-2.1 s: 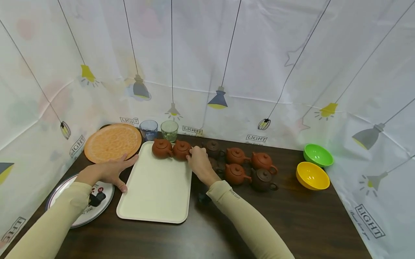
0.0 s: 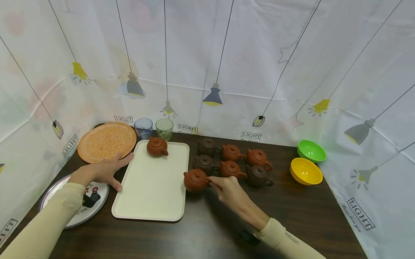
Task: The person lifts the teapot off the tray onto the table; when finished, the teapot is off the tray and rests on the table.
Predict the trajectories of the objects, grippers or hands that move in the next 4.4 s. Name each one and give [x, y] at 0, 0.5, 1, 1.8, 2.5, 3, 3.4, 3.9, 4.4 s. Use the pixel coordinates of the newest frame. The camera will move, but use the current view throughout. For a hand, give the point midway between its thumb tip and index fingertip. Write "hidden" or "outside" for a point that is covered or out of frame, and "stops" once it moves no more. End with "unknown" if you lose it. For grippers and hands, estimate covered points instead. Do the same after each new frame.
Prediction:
reddish-brown clay teapot: [157, 147] [157, 147] [157, 147] [157, 147] [157, 147] [157, 147] [157, 147] [160, 147] [191, 168]
right hand: [215, 180] [219, 183] [219, 183] [204, 174] [178, 154] [174, 153] [174, 152] [181, 155] [212, 168]

